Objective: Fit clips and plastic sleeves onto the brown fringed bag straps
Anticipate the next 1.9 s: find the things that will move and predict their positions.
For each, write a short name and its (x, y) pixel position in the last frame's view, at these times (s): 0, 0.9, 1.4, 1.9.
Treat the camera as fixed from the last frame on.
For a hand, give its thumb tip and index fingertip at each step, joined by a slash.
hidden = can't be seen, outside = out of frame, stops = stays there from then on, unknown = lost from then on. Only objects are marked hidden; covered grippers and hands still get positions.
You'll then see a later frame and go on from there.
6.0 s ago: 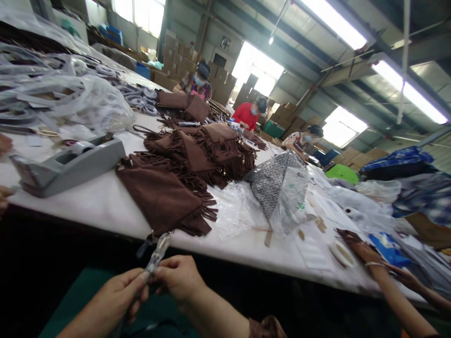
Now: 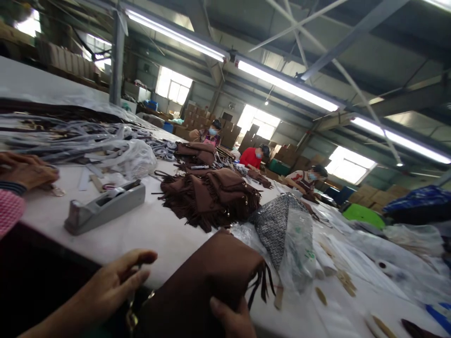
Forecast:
brown fringed bag with strap: (204, 286) (199, 236) (202, 237) (204, 198)
left hand: (152, 267)/(160, 255) (170, 265)/(171, 268) (201, 228)/(199, 234) (197, 201)/(196, 200)
right hand: (217, 298)/(216, 280) (185, 293)/(182, 290) (147, 318)/(156, 305) (180, 292)/(176, 297)

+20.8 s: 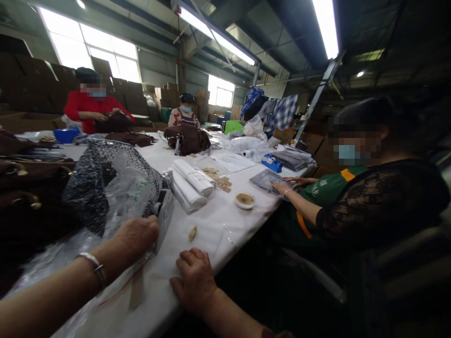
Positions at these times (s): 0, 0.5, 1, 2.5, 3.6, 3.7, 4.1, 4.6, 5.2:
left hand: (148, 230)/(150, 239) (145, 231)/(148, 233) (154, 228)/(154, 229) unknown
right hand: (170, 284)/(176, 269) (163, 281)/(169, 260) (155, 273)/(162, 266) unknown

